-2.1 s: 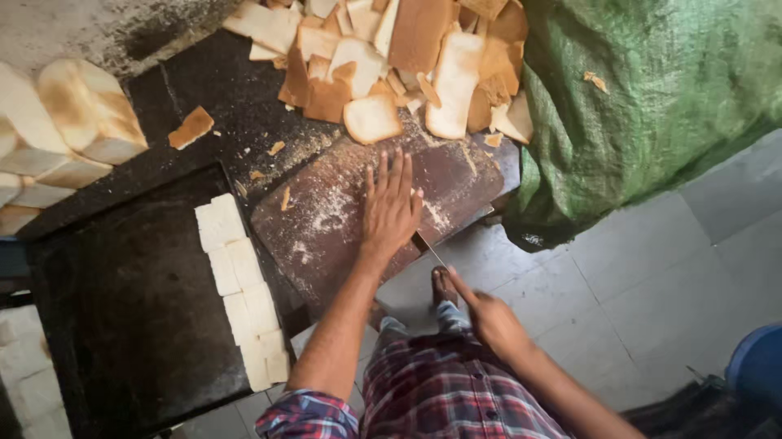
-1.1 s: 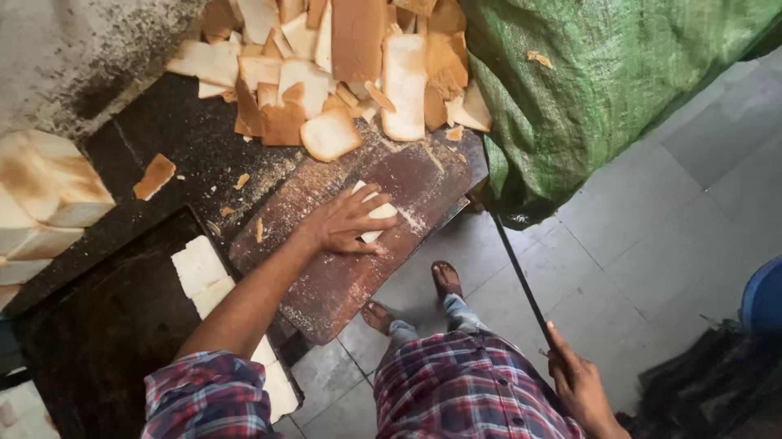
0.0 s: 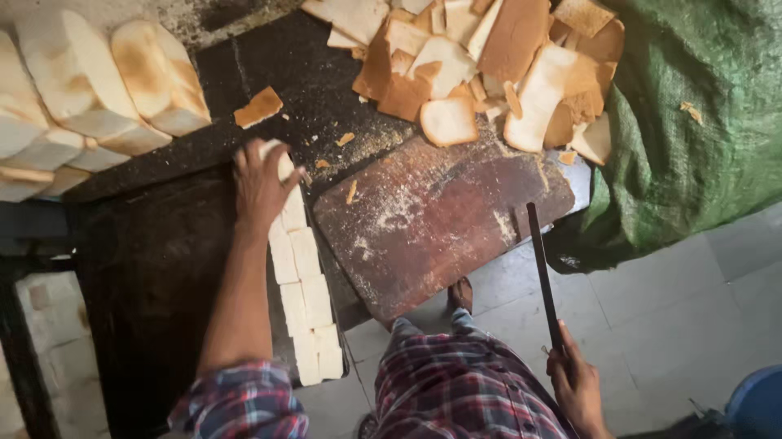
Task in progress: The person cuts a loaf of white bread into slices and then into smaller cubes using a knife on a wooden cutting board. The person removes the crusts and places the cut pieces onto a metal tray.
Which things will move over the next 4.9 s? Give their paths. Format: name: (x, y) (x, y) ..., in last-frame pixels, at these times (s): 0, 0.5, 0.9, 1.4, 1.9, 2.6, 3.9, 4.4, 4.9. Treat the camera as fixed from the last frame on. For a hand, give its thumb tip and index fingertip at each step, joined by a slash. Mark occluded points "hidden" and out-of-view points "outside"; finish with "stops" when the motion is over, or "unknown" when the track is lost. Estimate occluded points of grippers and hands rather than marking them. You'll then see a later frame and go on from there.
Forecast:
long bread knife: (546, 287) (550, 278) (548, 273) (538, 272) (500, 264) (483, 282) (501, 215) (495, 217) (488, 224)
white bread loaf: (160, 77) (160, 77) (160, 77) (160, 77) (160, 77) (168, 64) (446, 196) (449, 194) (452, 196)
left hand: (300, 173)/(283, 149) (299, 173)/(283, 150) (286, 167)/(276, 151) (243, 173)/(250, 157) (205, 176)/(215, 154) (211, 92)/(179, 73) (450, 237)/(391, 202) (454, 237)/(395, 200) (455, 238)/(401, 200)
right hand: (555, 358)/(565, 322) (557, 350)/(567, 317) (558, 350)/(567, 314) (547, 351)/(555, 317) (528, 337)/(526, 302) (497, 357)/(504, 323) (525, 261)/(523, 275) (525, 267)/(527, 282) (516, 266)/(513, 280)

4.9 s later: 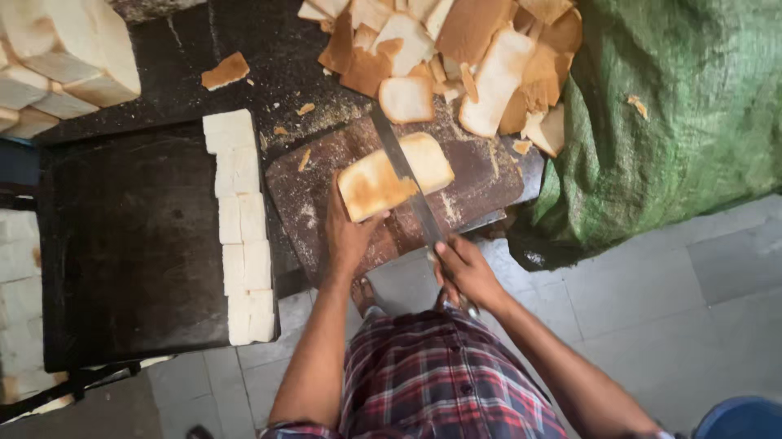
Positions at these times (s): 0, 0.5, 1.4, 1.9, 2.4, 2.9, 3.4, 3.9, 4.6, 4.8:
long bread knife: (418, 201) (411, 205) (394, 216) (384, 222) (373, 223) (478, 166) (453, 182) (533, 209) (543, 222) (546, 225)
white bread loaf: (395, 177) (394, 178) (395, 176) (393, 177) (396, 172) (393, 180) (396, 180) (412, 179) stops
ragged scrap of bread crust: hidden hidden hidden hidden hidden hidden hidden hidden (297, 145) (373, 124)
left hand: (387, 214)/(334, 170) (384, 214)/(338, 172) (374, 215)/(336, 173) (362, 213)/(335, 173) (365, 205)/(335, 175) (388, 218)/(334, 177) (405, 220)/(367, 176) (402, 222)/(389, 194) (309, 154)/(308, 150) (430, 122)/(388, 77)
right hand: (441, 244)/(440, 259) (436, 247)/(437, 263) (417, 251)/(420, 266) (405, 252)/(409, 269) (398, 257)/(402, 277) (483, 195)/(477, 206) (466, 236)/(468, 239) (531, 252)/(530, 261) (539, 268)/(539, 272) (543, 272)/(542, 276)

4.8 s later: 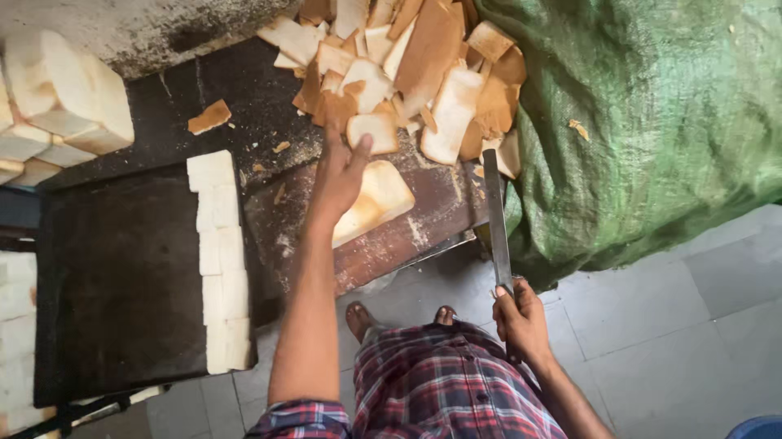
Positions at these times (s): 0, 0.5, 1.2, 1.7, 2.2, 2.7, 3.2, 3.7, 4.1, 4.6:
long bread knife: (500, 244) (508, 247) (406, 231) (429, 239) (393, 231) (398, 257) (389, 262) (381, 235) (384, 257) (381, 266)
white bread loaf: (370, 202) (366, 220) (351, 232) (367, 220) (359, 221) (356, 222) (358, 219) stops
ragged scrap of bread crust: (334, 160) (510, 103) stops
left hand: (371, 155)/(332, 118) (377, 209)/(357, 173) (346, 267)/(312, 229) (344, 225)/(329, 205) (360, 259)/(301, 217) (357, 256)/(299, 213) stops
right hand: (499, 290)/(500, 295) (507, 294)/(509, 298) (431, 278)/(431, 287) (443, 288)/(441, 292) (410, 268)/(411, 276) (416, 292)/(416, 298) (408, 295)/(407, 305) (400, 276)/(402, 285) (400, 290)/(405, 302) (398, 300)/(397, 304)

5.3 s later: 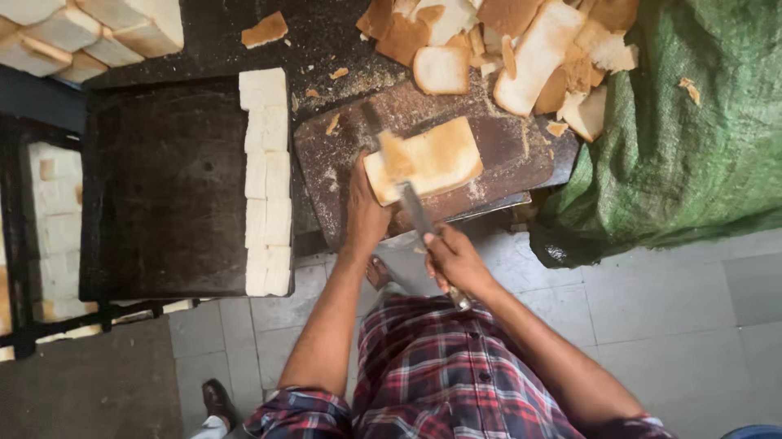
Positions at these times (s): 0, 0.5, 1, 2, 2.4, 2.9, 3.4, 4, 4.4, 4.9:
long bread knife: (412, 201) (499, 144) (506, 188) (406, 189) (413, 205) (424, 190) (535, 193) (536, 204) (501, 185) (488, 162)
white bread loaf: (423, 161) (423, 162) (423, 164) (428, 157) (429, 156) (431, 154) (433, 150) (443, 176) (439, 174) (434, 174)
thin golden crust strip: (395, 155) (499, 42) hidden hidden hidden hidden hidden hidden hidden hidden
left hand: (405, 200)/(362, 150) (413, 204)/(363, 153) (416, 206)/(360, 151) (394, 194)/(373, 153) (392, 195)/(368, 151) (416, 197)/(366, 151) (420, 190)/(373, 134) (408, 203)/(397, 146) (412, 210)/(395, 146) (417, 210)/(388, 146)
right hand: (427, 236)/(426, 245) (502, 161)/(504, 186) (508, 238)/(506, 246) (428, 233)/(434, 244) (436, 251)/(442, 260) (440, 246)/(441, 251) (527, 246)/(521, 257) (539, 255)/(531, 265) (509, 238)/(506, 246) (504, 212)/(499, 223)

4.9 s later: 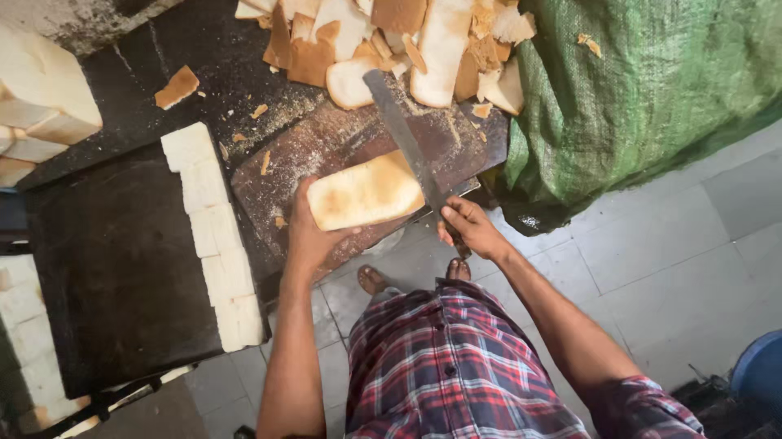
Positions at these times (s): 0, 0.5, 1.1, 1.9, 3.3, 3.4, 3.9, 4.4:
long bread knife: (418, 165) (423, 204) (406, 227) (413, 178) (378, 169) (382, 177) (390, 186) (413, 213)
white bread loaf: (365, 191) (362, 193) (364, 187) (347, 180) (338, 180) stops
left hand: (359, 230)/(311, 178) (356, 228)/(308, 176) (360, 227)/(308, 178) (360, 166)/(325, 143) (353, 152)/(340, 154) stops
right hand: (446, 209)/(445, 220) (449, 243)/(449, 254) (441, 251)/(443, 262) (442, 237)/(446, 224) (419, 220)/(421, 215) (418, 227)/(423, 222) (427, 235)/(429, 219) (447, 258)/(451, 254)

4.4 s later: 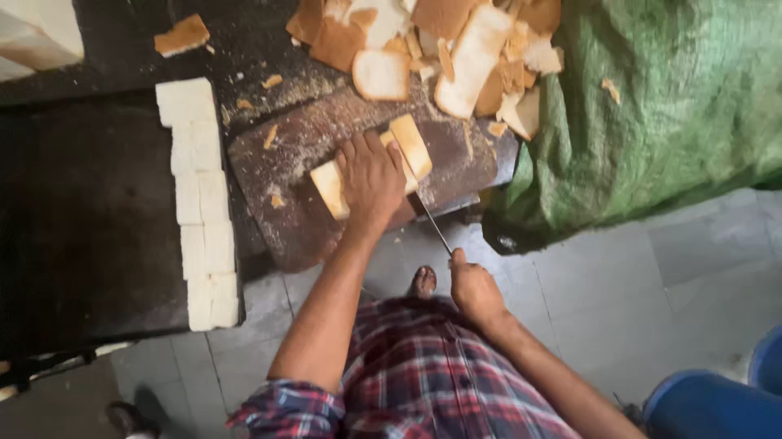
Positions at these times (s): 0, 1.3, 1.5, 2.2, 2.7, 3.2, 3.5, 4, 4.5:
long bread knife: (428, 216) (400, 175) (400, 175) (414, 198) (402, 190) (406, 191) (402, 156) (383, 176) (393, 194)
white bread loaf: (370, 168) (381, 161) stops
left hand: (396, 143)/(379, 141) (380, 151)/(363, 149) (380, 153)/(364, 150) (386, 153)/(366, 149) (386, 156)/(367, 153) (385, 155)/(368, 151) (370, 158)/(353, 155) stops
right hand: (455, 265)/(458, 262) (428, 228)/(429, 222) (430, 233)/(432, 227) (440, 256)/(445, 254) (430, 235)/(432, 246) (434, 241)/(433, 234) (429, 225)/(434, 221) (407, 229)/(415, 227) (422, 253)/(428, 248)

